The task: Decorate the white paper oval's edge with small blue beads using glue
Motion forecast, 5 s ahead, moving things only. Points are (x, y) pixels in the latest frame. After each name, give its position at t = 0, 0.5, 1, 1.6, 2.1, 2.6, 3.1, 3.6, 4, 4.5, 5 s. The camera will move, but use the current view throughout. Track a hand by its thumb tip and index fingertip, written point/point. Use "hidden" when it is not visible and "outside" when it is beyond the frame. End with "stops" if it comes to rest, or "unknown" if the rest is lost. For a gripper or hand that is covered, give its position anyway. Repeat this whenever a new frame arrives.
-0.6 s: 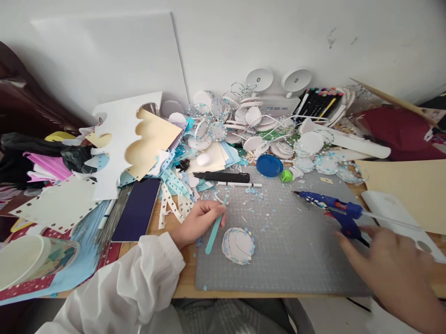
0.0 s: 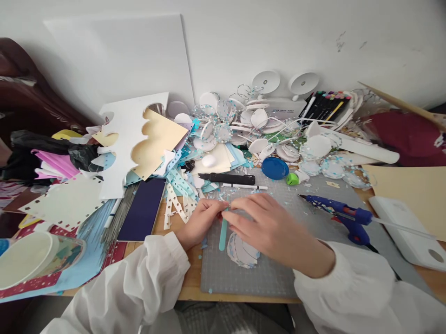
teal tweezers: (224, 229) (276, 199) (277, 198) (274, 206) (272, 206) (265, 206) (264, 206) (262, 205) (273, 189) (291, 182) (291, 183)
white paper oval with beaded edge: (243, 250) (243, 250) (244, 251) (245, 246) (245, 245) (247, 245) (246, 245) (246, 245) (244, 247) (248, 241) (252, 234)
left hand: (228, 203)/(220, 223) (234, 208)/(234, 231) (236, 231)/(235, 238) (237, 229)/(232, 235) (237, 229)/(231, 234) (238, 228)/(231, 235) (236, 230)/(231, 236) (237, 229)/(231, 236) (239, 230)/(235, 240) (294, 283)/(320, 252) outside
right hand: (236, 220)/(228, 218) (259, 200)/(257, 198) (274, 196)/(274, 200) (269, 207)/(268, 210) (267, 207)/(266, 210) (262, 204)/(262, 211) (259, 203)/(261, 211) (260, 202)/(260, 208) (275, 185)/(272, 188) (301, 181)/(298, 179) (294, 186)/(301, 187)

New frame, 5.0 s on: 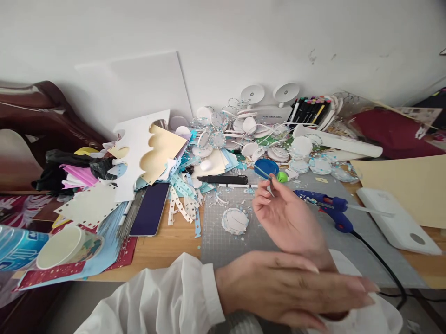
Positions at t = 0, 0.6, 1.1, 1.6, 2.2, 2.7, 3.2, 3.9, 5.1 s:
teal tweezers: (267, 177) (271, 190) (349, 188) (391, 187) (280, 180) (273, 186) (275, 184) (256, 198) (256, 199)
white paper oval with beaded edge: (235, 221) (235, 221) (237, 221) (221, 216) (232, 222) (234, 226) (238, 234) stops
small blue bead: hidden hidden hidden hidden hidden hidden (257, 191) (237, 209) (236, 212)
left hand: (327, 333)/(369, 310) (259, 232)/(233, 181) (241, 237)/(239, 208) (225, 229)/(222, 202) (239, 249)/(237, 209) (239, 243)/(239, 212) (241, 255)/(246, 218) (238, 215)/(238, 207) (234, 211)/(236, 214)
right hand: (271, 179)/(273, 179) (273, 189)/(275, 194) (356, 189)/(369, 201) (406, 190)/(417, 204) (267, 183)/(270, 181) (264, 189)/(263, 190) (265, 185)/(268, 186) (254, 195)/(255, 200) (254, 198)/(253, 201)

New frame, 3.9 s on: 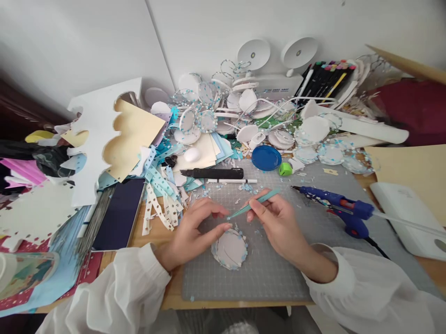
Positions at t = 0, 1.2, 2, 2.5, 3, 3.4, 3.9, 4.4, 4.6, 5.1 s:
teal tweezers: (253, 204) (254, 208) (257, 206) (257, 204) (255, 206) (255, 206) (255, 206) (256, 208) (258, 205) (275, 197)
small blue bead: (227, 219) (226, 226) (226, 218) (229, 220) (227, 222) (228, 222) (228, 224) (230, 226) (230, 221) (242, 204)
left hand: (229, 226)/(229, 216) (224, 223)/(226, 226) (223, 218)/(222, 223) (221, 217)/(222, 223) (224, 220)/(224, 226) (224, 222)/(225, 223) (225, 225)/(226, 225) (215, 212)/(216, 219) (207, 205)/(209, 215) (206, 204)/(210, 205)
right hand: (251, 201)/(251, 206) (251, 206)/(250, 210) (250, 205)/(250, 207) (254, 201)/(252, 207) (251, 204)/(251, 209) (251, 203)/(252, 209) (249, 204)/(250, 211) (249, 206)/(250, 212) (252, 203)/(254, 209) (264, 196)/(265, 200)

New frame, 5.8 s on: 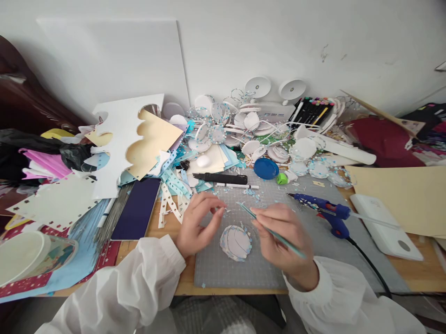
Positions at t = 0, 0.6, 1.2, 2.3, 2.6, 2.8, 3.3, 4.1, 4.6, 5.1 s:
blue hot glue gun: (328, 208) (328, 208) hidden (276, 195) (275, 199) (273, 200) (271, 200) (272, 201) (318, 207) (318, 200)
teal tweezers: (273, 232) (220, 240) (209, 239) (215, 237) stops
small blue bead: (238, 203) (220, 205) (222, 208) (227, 210) stops
left hand: (221, 209)/(226, 209) (224, 210)/(221, 231) (226, 211)/(209, 230) (227, 215)/(211, 227) (230, 219)/(213, 233) (229, 220)/(212, 233) (230, 221)/(213, 233) (230, 220)/(212, 233) (228, 216)/(209, 229) (228, 216)/(210, 229)
right hand: (256, 221)/(254, 222) (238, 241)/(227, 245) unknown

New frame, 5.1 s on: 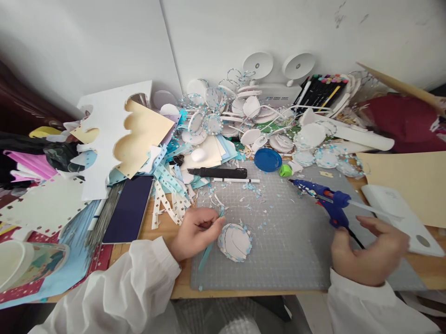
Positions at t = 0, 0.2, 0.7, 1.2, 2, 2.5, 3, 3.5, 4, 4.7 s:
teal tweezers: (211, 241) (211, 242) (212, 243) (233, 228) (262, 193) (257, 199) (257, 200) (253, 203) (252, 203) (252, 199)
small blue bead: (223, 210) (223, 210) hidden hidden (243, 214) (241, 221) (241, 224) (239, 226) (239, 227) hidden
left hand: (224, 217)/(204, 232) (225, 218)/(204, 232) (220, 210)/(210, 231) (220, 205)/(209, 227) (226, 228)/(223, 237) (227, 229)/(222, 239) (227, 230)/(223, 240) (227, 230)/(223, 241) (228, 231)/(224, 242) (231, 222)/(220, 237)
right hand: (337, 226)/(351, 218) (336, 244)/(338, 247) (226, 238)/(219, 234) (233, 220)/(227, 220) (257, 194)/(257, 197) (253, 203)/(253, 206) (252, 203)/(253, 207) (248, 206)/(249, 210) (247, 206)/(249, 209) (250, 194)/(251, 196)

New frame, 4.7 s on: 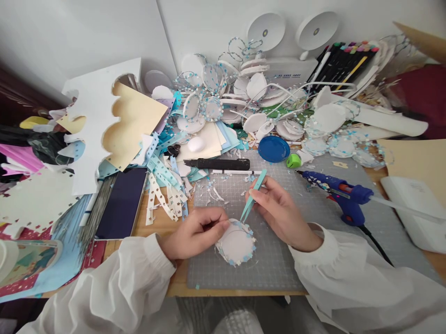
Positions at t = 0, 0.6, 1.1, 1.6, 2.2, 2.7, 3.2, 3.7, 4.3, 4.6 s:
teal tweezers: (254, 195) (262, 200) (260, 198) (253, 196) (250, 200) stops
right hand: (252, 190)/(253, 191) (257, 204)/(258, 197) (254, 201)/(256, 195) (250, 198)/(251, 194) (248, 197)/(248, 197) (249, 194)/(248, 194) (247, 197)/(247, 196) stops

